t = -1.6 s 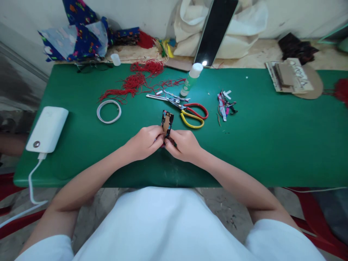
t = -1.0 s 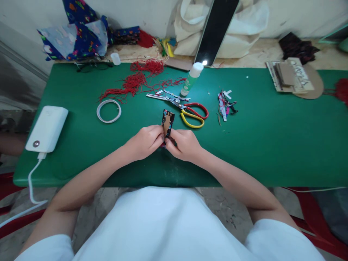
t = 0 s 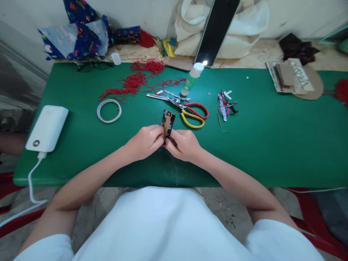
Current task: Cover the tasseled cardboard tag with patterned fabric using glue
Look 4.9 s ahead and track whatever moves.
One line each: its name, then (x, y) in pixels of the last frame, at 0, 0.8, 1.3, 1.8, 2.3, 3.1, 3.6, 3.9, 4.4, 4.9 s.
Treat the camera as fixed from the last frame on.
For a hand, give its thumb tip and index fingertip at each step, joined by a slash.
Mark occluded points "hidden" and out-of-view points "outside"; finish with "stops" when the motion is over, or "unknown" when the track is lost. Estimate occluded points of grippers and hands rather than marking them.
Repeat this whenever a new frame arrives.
black patterned cardboard tag with red tassel: (167, 128) (166, 127) (170, 128) (171, 127) (173, 124) (176, 120) (176, 118) (175, 120) (174, 121) (172, 124)
white tape backing strip: hidden hidden hidden hidden (167, 139) (168, 135) (156, 120) hidden hidden hidden
left hand: (163, 134)/(161, 141) (161, 133)/(159, 141) (165, 134)/(161, 141) (164, 133)/(163, 133) (166, 133)/(168, 132) (161, 133)/(163, 139) (151, 116)/(150, 115) (156, 126)/(160, 130) (169, 131)/(163, 137) (170, 135)/(166, 137)
right hand: (167, 138)/(168, 142) (167, 138)/(169, 143) (168, 133)/(173, 140) (169, 133)/(175, 140) (168, 131)/(169, 136) (172, 124)/(172, 128) (173, 122)/(171, 127) (171, 125)/(168, 129) (171, 126)/(170, 130) (171, 126)/(173, 129)

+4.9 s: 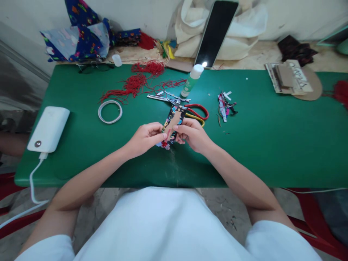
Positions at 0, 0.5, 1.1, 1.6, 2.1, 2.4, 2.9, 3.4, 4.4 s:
black patterned cardboard tag with red tassel: (173, 125) (169, 118) (166, 116) (166, 115) (164, 114) (166, 115) (166, 115) (166, 115) (174, 124)
white tape backing strip: hidden hidden hidden hidden hidden (173, 133) (200, 115) (217, 103) (218, 106)
left hand: (171, 135)/(166, 138) (167, 129)/(165, 134) (166, 127)/(164, 130) (165, 125)/(164, 129) (165, 124)/(164, 127) (165, 125)/(167, 129) (166, 125)/(168, 128) (165, 126)/(165, 130) (171, 135)/(170, 140)
right hand: (171, 127)/(173, 130) (169, 132)/(170, 131) (172, 128)/(176, 134) (171, 131)/(173, 133) (171, 132)/(173, 135) (169, 129)/(174, 134) (169, 129)/(172, 134) (222, 98)/(220, 106) (172, 128)/(172, 129)

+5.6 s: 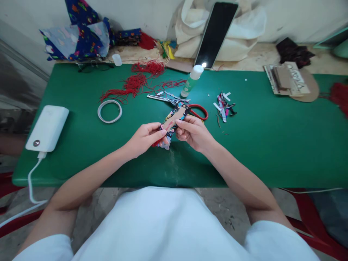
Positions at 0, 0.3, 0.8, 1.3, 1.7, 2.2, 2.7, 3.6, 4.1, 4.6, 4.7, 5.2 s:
black patterned cardboard tag with red tassel: (174, 120) (174, 118) (168, 113) (174, 105) (160, 121) (154, 123) (153, 124) (155, 125) stops
blue scalloped cartoon fabric piece: (163, 144) (163, 144) (163, 144) (163, 144) (163, 144) (163, 144) (163, 144) (163, 144) (150, 139) (155, 125) (156, 124) (155, 117)
left hand: (174, 130)/(166, 137) (171, 128)/(165, 134) (171, 132)/(171, 137) (172, 150)/(173, 147) (152, 118)/(151, 117) (144, 123)/(139, 130) (147, 123)/(142, 119) (145, 128)/(143, 121) (152, 134)/(152, 129) (151, 136)/(149, 138) (151, 136)/(149, 139) (144, 128)/(149, 130)
right hand: (174, 122)/(174, 124) (174, 120)/(178, 127) (171, 123)/(173, 128) (177, 114)/(179, 117) (172, 121)/(173, 124) (168, 120)/(166, 120) (163, 129)/(167, 121) (162, 145)/(167, 138) (162, 144)/(163, 145) (163, 142)/(165, 134) (164, 139)/(165, 132) (171, 132)/(168, 130)

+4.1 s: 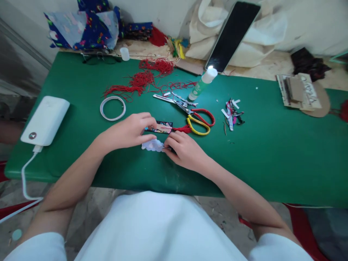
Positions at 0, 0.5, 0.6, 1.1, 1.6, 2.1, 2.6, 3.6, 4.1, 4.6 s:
blue scalloped cartoon fabric piece: (154, 145) (161, 141) (162, 142) (160, 138) (158, 133) (161, 130) stops
left hand: (155, 137)/(155, 131) (154, 139)/(152, 141) (153, 139)/(151, 142) (147, 130)/(153, 133) (145, 125)/(152, 126) (149, 126)/(149, 122) (147, 123)/(148, 122) stops
right hand: (164, 148)/(166, 149) (167, 147)/(169, 139) (167, 144)/(169, 136) (175, 137)/(172, 135) (173, 137)/(170, 133) (175, 134)/(172, 129) stops

